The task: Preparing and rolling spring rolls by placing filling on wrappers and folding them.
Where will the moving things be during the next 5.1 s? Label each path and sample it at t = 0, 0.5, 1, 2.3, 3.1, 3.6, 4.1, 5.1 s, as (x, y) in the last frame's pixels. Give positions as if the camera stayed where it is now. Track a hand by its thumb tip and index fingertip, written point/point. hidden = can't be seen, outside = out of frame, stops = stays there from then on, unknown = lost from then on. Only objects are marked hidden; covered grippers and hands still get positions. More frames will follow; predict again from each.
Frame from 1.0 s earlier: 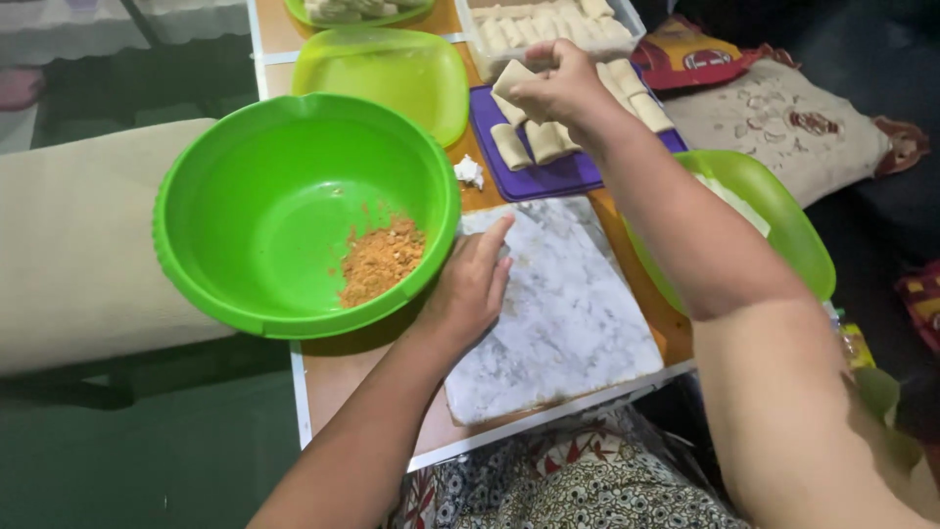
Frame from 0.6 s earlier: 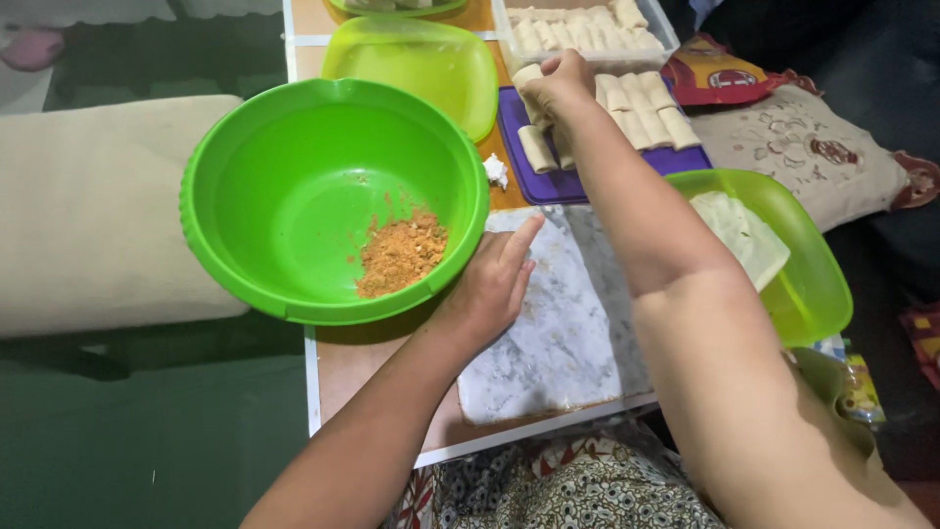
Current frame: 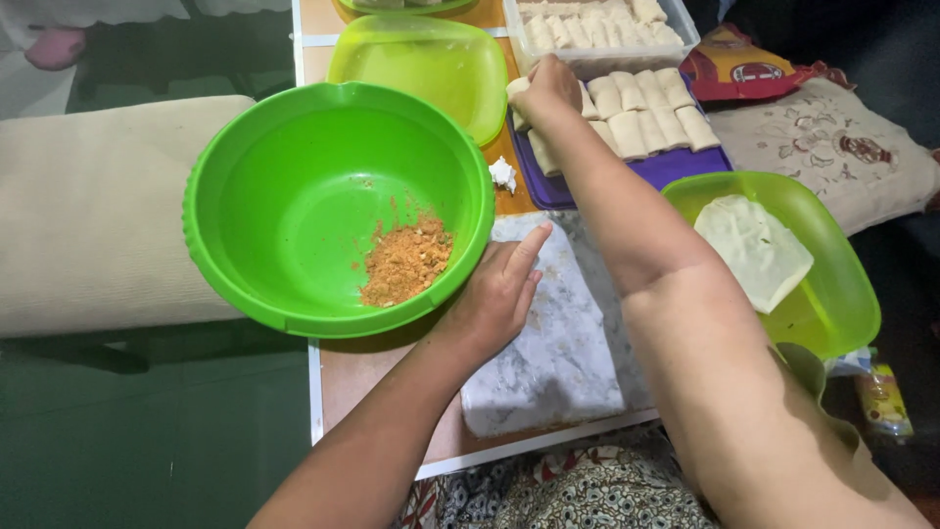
pale spring roll: (558, 110) (558, 110) (561, 106) hidden hidden (627, 292) (617, 285) (621, 291)
left hand: (537, 274)/(548, 224) (538, 273)/(546, 222) (537, 270)/(548, 220) (530, 271)/(542, 219) (544, 271)/(545, 256) (561, 321)/(565, 292) (554, 313)/(561, 296) (576, 301)/(573, 279)
right hand: (513, 97)/(535, 75) (557, 71)/(559, 68) (556, 96)/(570, 83) (551, 62)/(575, 36) (592, 320)/(580, 292) (621, 293)/(617, 283) (625, 291)/(622, 286) (608, 299)/(609, 290)

